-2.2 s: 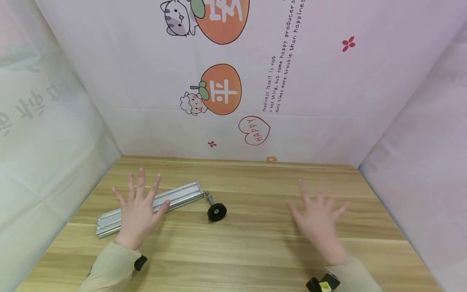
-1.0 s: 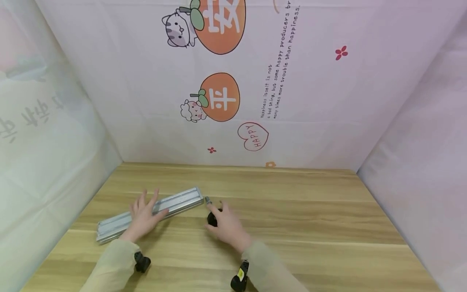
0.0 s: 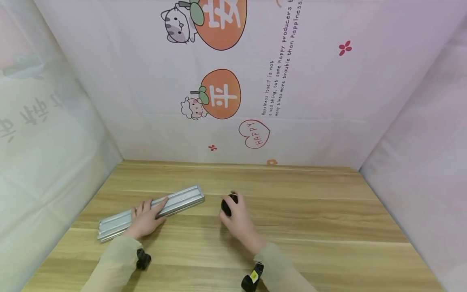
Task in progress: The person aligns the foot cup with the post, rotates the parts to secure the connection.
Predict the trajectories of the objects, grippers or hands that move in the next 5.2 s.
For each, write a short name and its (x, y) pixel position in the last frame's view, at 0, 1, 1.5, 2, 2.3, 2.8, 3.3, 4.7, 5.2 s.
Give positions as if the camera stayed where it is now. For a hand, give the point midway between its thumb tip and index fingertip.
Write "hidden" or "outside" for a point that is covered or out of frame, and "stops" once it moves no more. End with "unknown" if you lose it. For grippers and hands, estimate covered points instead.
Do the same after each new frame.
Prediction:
silver aluminum post: (152, 213) (152, 213) (166, 204) (218, 178) (246, 184) (257, 195) stops
black foot cup with threaded bolt: (228, 204) (284, 222) (298, 229) (302, 226) (308, 227) (309, 228) (308, 227) (301, 119) (287, 111)
left hand: (171, 208) (170, 209) (177, 202) (214, 189) (242, 194) (260, 196) (260, 201) (258, 206) (258, 206)
right hand: (225, 204) (291, 210) (306, 216) (309, 214) (315, 216) (314, 217) (313, 216) (305, 101) (281, 102)

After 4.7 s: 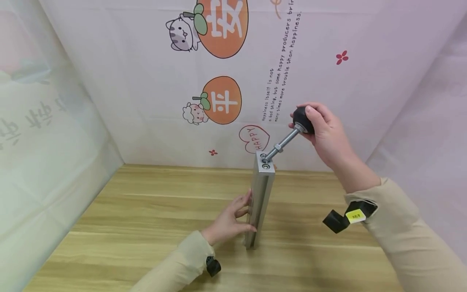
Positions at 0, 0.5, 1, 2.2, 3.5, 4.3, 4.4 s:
black foot cup with threaded bolt: (301, 124) (287, 116) (276, 120) (273, 121) (278, 120) (274, 122) (274, 121)
right hand: (304, 107) (282, 108) (268, 116) (273, 110) (273, 112) (275, 109) (276, 110)

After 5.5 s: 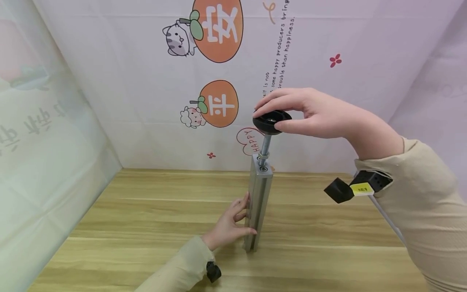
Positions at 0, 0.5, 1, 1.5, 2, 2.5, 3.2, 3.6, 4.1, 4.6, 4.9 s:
right hand: (270, 123) (266, 120) (261, 116) (258, 115) (260, 116) (267, 108) (268, 121) (265, 120) (261, 117) (262, 114) (265, 108)

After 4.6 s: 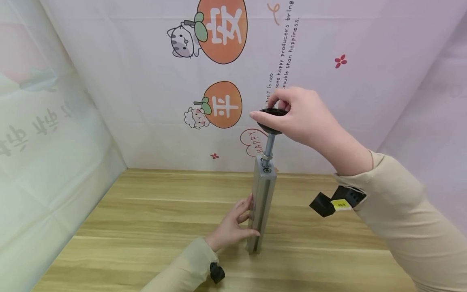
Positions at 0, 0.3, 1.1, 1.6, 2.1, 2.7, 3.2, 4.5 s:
right hand: (266, 116) (269, 110) (279, 110) (280, 114) (276, 111) (275, 113) (272, 118) (284, 116)

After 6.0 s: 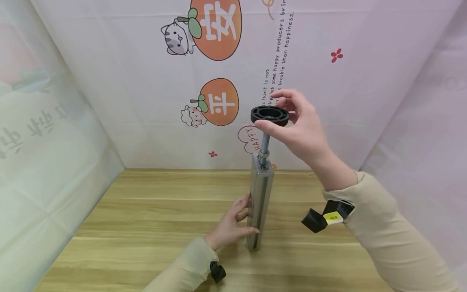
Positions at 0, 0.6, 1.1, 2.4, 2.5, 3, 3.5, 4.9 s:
right hand: (269, 110) (267, 113) (280, 105) (281, 114) (280, 114) (279, 117) (277, 120) (278, 106)

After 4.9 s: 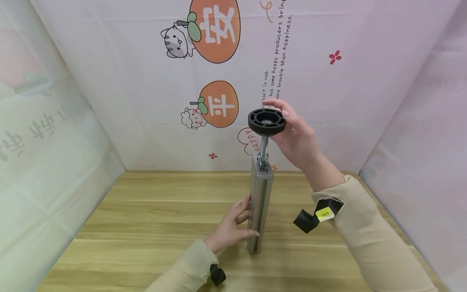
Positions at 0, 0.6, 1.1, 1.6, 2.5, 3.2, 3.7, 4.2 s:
right hand: (276, 107) (275, 111) (278, 113) (278, 112) (275, 118) (270, 122) (279, 120) (278, 126)

